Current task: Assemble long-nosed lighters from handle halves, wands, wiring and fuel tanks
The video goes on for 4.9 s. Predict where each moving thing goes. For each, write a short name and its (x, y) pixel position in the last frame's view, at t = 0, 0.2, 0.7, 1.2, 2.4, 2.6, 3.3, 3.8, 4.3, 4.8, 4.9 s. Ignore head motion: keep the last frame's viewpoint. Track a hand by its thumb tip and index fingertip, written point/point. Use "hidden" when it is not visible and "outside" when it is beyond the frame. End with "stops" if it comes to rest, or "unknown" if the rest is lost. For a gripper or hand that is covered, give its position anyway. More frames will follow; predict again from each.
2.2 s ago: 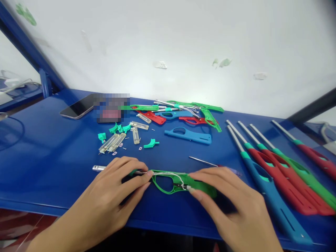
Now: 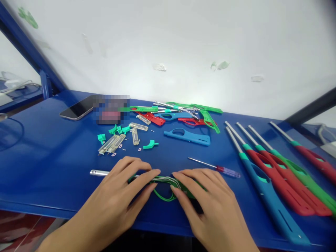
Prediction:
teal plastic trigger: (151, 144) (151, 144) (151, 144) (151, 144) (151, 144) (151, 144) (151, 144) (151, 146) (151, 166) (157, 179) (160, 183)
left hand: (149, 182)/(160, 175) (155, 178)/(165, 176) (156, 176)/(165, 179) (156, 177)/(163, 181) (156, 183)/(165, 185) (157, 182)/(164, 184) (119, 147)/(125, 145) (147, 146)/(146, 150) (148, 166)/(143, 180) (158, 165)/(165, 170) (162, 170)/(171, 176)
right hand: (176, 184)/(172, 178) (174, 182)/(168, 179) (173, 183)/(168, 181) (173, 183)/(167, 182) (187, 182)/(178, 178) (189, 184)/(179, 180) (187, 192)/(179, 189) (185, 198)/(182, 196) (185, 195)/(184, 192) (188, 194)/(184, 200) (188, 194)/(184, 201)

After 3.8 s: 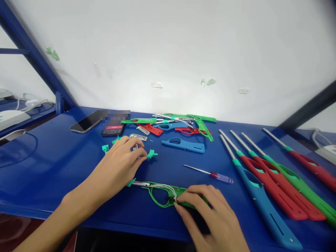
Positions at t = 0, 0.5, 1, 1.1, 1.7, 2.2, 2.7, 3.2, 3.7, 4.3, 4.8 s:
green lighter handle half: (176, 195) (176, 193) (176, 196) (176, 196) (178, 196) (178, 196) (179, 196) (180, 196) (181, 196) (182, 199) (182, 200)
metal wand with teal collar and wires: (131, 183) (131, 178) (134, 182) (135, 182) (137, 180) (137, 179) (137, 180) stops
teal plastic trigger: (151, 154) (149, 171) (154, 183) (157, 186) (163, 193) (167, 193) (169, 196) (169, 196) (170, 195) (172, 197) (174, 198)
left hand: (147, 155)/(147, 159) (146, 171)/(142, 184) (156, 171)/(162, 175) (159, 175)/(167, 180) (165, 181)/(170, 188) (163, 183)/(169, 187) (155, 188)/(170, 191) (154, 181)/(168, 192) (159, 179)/(169, 189) (159, 182)/(169, 192) (160, 183)/(169, 193)
right hand: (182, 203)/(179, 201) (180, 199)/(179, 197) (184, 198)/(180, 205) (184, 199)/(181, 205) (184, 198)/(180, 203) (182, 199)/(180, 205) (183, 199)/(181, 208) (184, 200)/(181, 206) (184, 199)/(180, 202) (187, 198)/(184, 202) (188, 203)/(185, 202)

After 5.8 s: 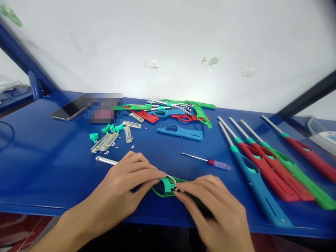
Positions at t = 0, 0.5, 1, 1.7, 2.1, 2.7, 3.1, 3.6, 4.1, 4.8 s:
left hand: (159, 175)/(167, 177) (158, 172)/(166, 174) (154, 171)/(167, 172) (146, 170)/(163, 178) (141, 171)/(163, 179) (140, 173)/(164, 178) (141, 175)/(162, 180) stops
right hand: (181, 190)/(177, 189) (181, 191)/(177, 190) (180, 189)/(176, 189) (178, 192)/(173, 190) (179, 190)/(173, 186) (186, 183)/(179, 189) (186, 182)/(178, 190) (183, 186)/(178, 189) (186, 182)/(181, 189) (187, 181)/(183, 185)

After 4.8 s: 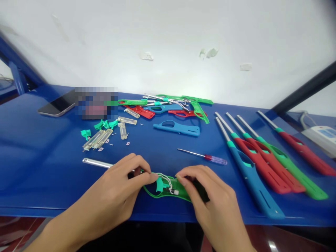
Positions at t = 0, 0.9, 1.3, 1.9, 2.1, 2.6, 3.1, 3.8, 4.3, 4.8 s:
green lighter handle half: (175, 188) (173, 188) (174, 188) (175, 187) (174, 187) (172, 188) (172, 188) (172, 196) stops
metal wand with teal collar and wires: (124, 170) (124, 171) (124, 172) (125, 172) (124, 172) (120, 176) stops
teal plastic trigger: (161, 185) (163, 187) (162, 187) (163, 187) (163, 186) (161, 186) (163, 188) (159, 195) stops
left hand: (137, 173)/(158, 179) (152, 194)/(160, 187) (153, 192)/(161, 185) (154, 186)/(162, 182) (155, 187)/(162, 182) (155, 184)/(157, 177) (159, 192)/(160, 187) (151, 194)/(159, 192) (150, 194)/(160, 195) (148, 199)/(160, 194)
right hand: (183, 177)/(179, 182) (176, 190)/(176, 197) (177, 190)/(176, 198) (178, 189)/(175, 198) (178, 188)/(176, 197) (179, 186)/(175, 195) (179, 188)/(176, 196) (178, 193)/(177, 196) (176, 190)/(171, 194) (178, 187)/(172, 192)

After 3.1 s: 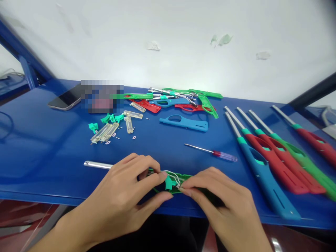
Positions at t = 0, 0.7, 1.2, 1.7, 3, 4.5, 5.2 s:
green lighter handle half: (180, 183) (179, 191) (176, 190) (177, 191) (177, 186) (178, 179) (179, 180)
teal plastic trigger: (170, 183) (166, 189) (166, 189) (166, 189) (168, 186) (171, 179) (171, 180)
left hand: (166, 187)/(167, 181) (158, 188)/(166, 187) (157, 187)/(167, 190) (155, 192)/(167, 188) (161, 195)/(166, 183) (125, 167)/(145, 173) (116, 174)/(154, 174)
right hand: (187, 184)/(183, 191) (185, 188)/(184, 191) (183, 185)/(179, 189) (185, 182)/(180, 187) (181, 185)/(182, 190) (187, 179)/(183, 183) (188, 178)/(184, 183)

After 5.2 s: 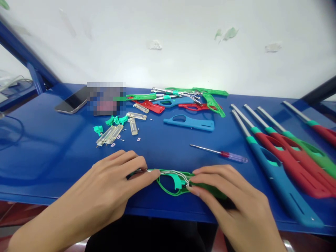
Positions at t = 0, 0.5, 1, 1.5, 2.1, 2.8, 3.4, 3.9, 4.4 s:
left hand: (122, 176)/(160, 176) (122, 177)/(160, 177) (125, 173)/(154, 174) (131, 172)/(160, 166) (126, 174)/(160, 175) (122, 175)/(161, 176) (139, 172)/(158, 174) (145, 175)/(158, 169) (144, 177)/(159, 170)

